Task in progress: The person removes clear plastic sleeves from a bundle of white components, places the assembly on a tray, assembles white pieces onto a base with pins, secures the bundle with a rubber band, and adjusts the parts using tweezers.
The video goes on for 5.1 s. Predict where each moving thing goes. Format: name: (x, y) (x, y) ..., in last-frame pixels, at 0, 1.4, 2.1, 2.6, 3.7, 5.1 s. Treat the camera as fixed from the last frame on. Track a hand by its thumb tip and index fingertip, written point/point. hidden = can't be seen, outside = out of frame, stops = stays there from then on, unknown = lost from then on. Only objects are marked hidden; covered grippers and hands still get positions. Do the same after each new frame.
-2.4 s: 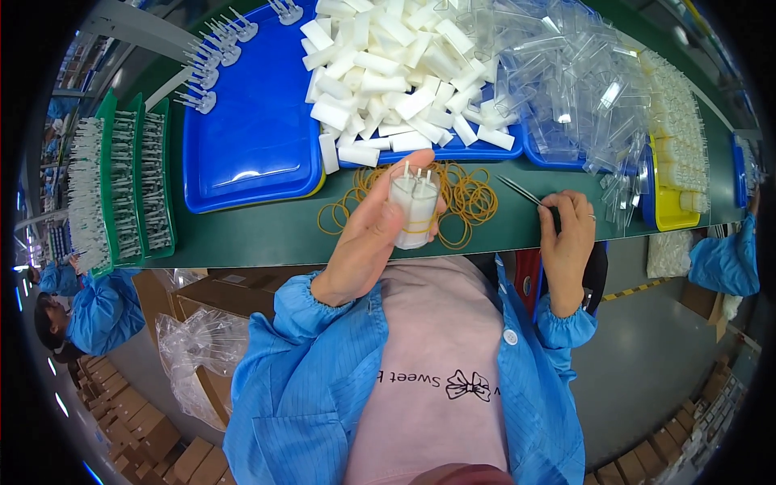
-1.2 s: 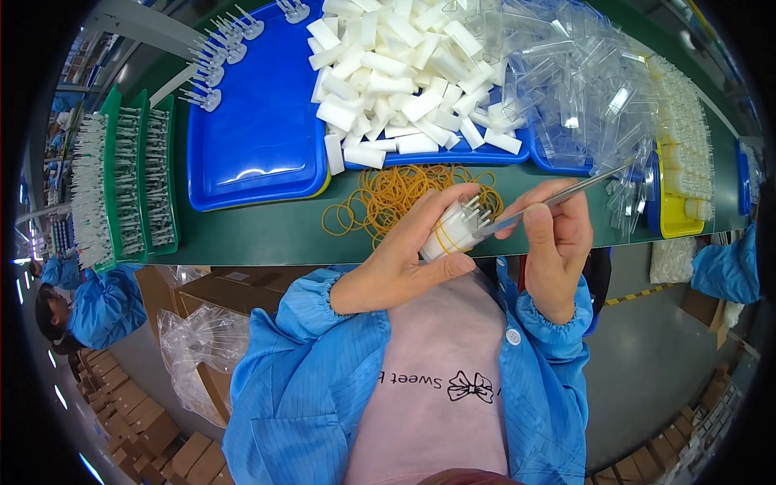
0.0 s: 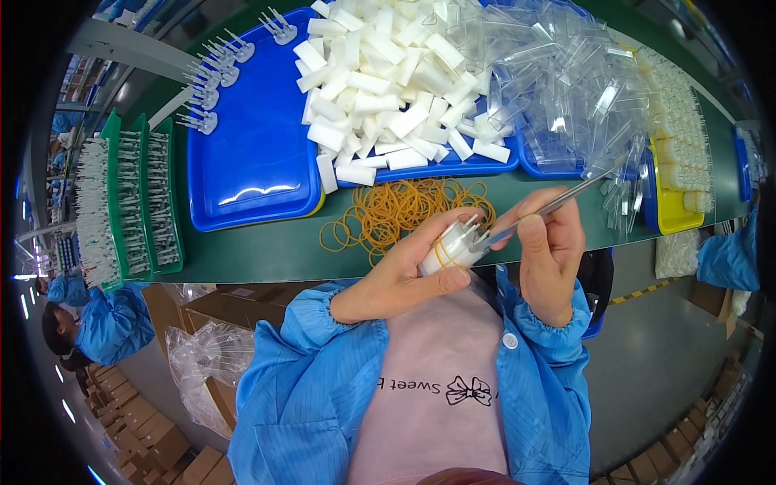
rubber-banded white component bundle: (453, 249) (458, 246) (455, 249) (452, 251) (455, 255) (461, 265)
metal tweezers: (550, 205) (546, 214) (557, 202) (550, 195) (557, 199) (531, 199)
left hand: (469, 280)/(475, 215) (458, 254)/(473, 217) (445, 233)/(476, 218) (437, 221)/(478, 241) (434, 216)/(480, 231) (450, 239)/(492, 246)
right hand: (532, 220)/(521, 209) (523, 221)/(520, 212) (544, 208)/(533, 204) (538, 200)/(528, 196) (543, 204)/(533, 197) (521, 208)/(512, 205)

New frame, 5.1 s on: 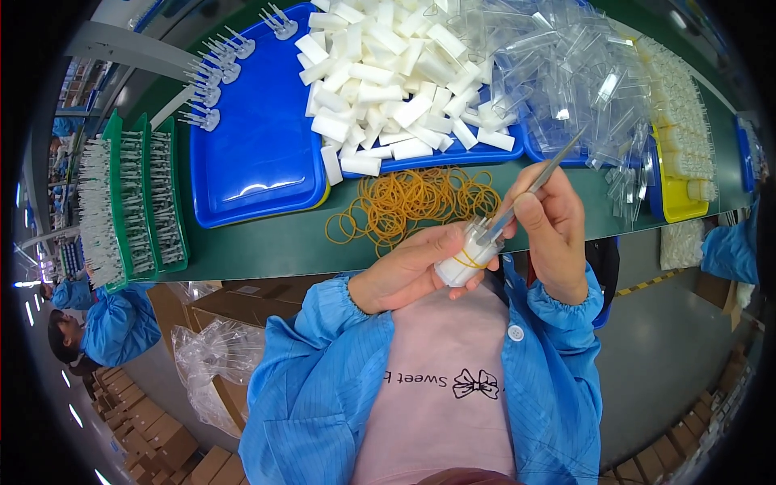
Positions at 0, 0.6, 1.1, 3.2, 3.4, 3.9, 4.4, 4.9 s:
rubber-banded white component bundle: (468, 253) (463, 255) (465, 248) (474, 241) (468, 237) (474, 262) (483, 281) (482, 285)
metal tweezers: (536, 186) (564, 189) (563, 185) (559, 194) stops
left hand: (457, 227)/(498, 234) (446, 212)/(502, 238) (445, 204)/(498, 222) (441, 245)/(465, 179) (464, 281)/(448, 171) (458, 325)/(447, 200) (464, 333)/(466, 226) (461, 324)/(463, 233)
right hand: (527, 194)/(517, 192) (554, 196)/(543, 189) (552, 186)/(545, 184) (459, 283)/(471, 229) (469, 285)/(488, 210) (481, 314)/(510, 211) (480, 318)/(514, 271) (477, 329)/(517, 283)

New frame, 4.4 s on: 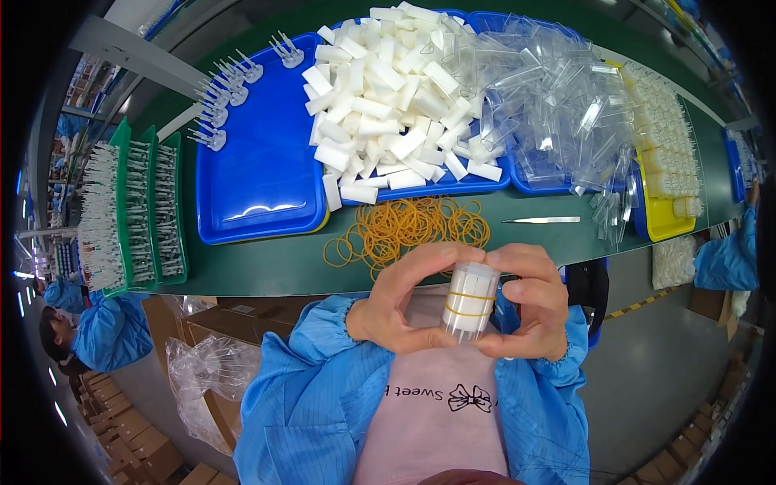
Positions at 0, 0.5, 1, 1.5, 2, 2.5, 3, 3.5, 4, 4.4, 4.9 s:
rubber-banded white component bundle: (470, 299) (470, 303) (466, 278) (463, 257) (465, 261) (471, 272) (463, 253) (447, 247) (470, 254) (471, 250) (469, 281)
left hand: (453, 349)/(455, 249) (450, 340)/(452, 254) (441, 335)/(422, 205) (469, 270)/(467, 207) (464, 297)/(464, 207) (449, 323)/(449, 214) (437, 277)/(441, 188) (440, 238)/(448, 198) (444, 256)/(463, 208) (461, 297)/(438, 192) (443, 328)/(427, 223)
right hand: (469, 335)/(498, 289) (465, 345)/(501, 300) (470, 338)/(512, 232) (460, 296)/(482, 242) (456, 302)/(482, 232) (462, 325)/(483, 236) (466, 294)/(489, 226) (452, 298)/(479, 226) (457, 297)/(467, 248) (467, 304)/(493, 224) (475, 330)/(508, 217)

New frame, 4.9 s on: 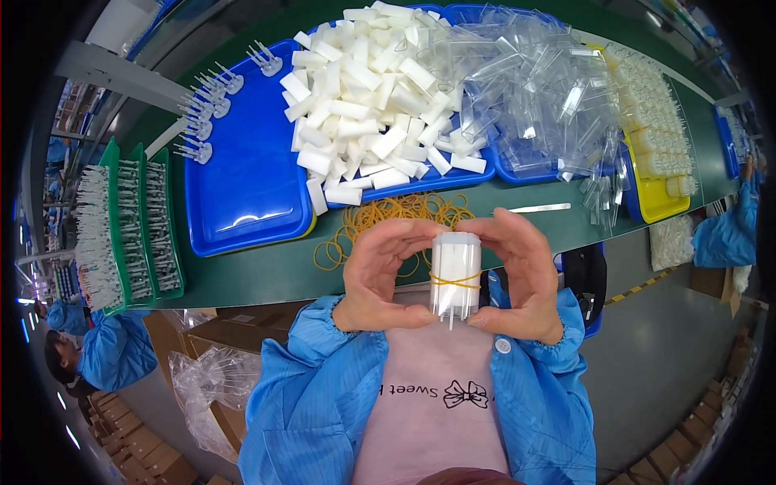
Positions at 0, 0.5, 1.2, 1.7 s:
rubber-banded white component bundle: (456, 276) (448, 270) (453, 235) (461, 237)
left hand: (434, 325)/(408, 221) (434, 278)/(448, 210) (422, 223)/(458, 213) (427, 226)/(458, 206)
right hand: (467, 326)/(491, 209) (452, 310)/(474, 246) (458, 271)/(484, 183) (468, 272)/(510, 172)

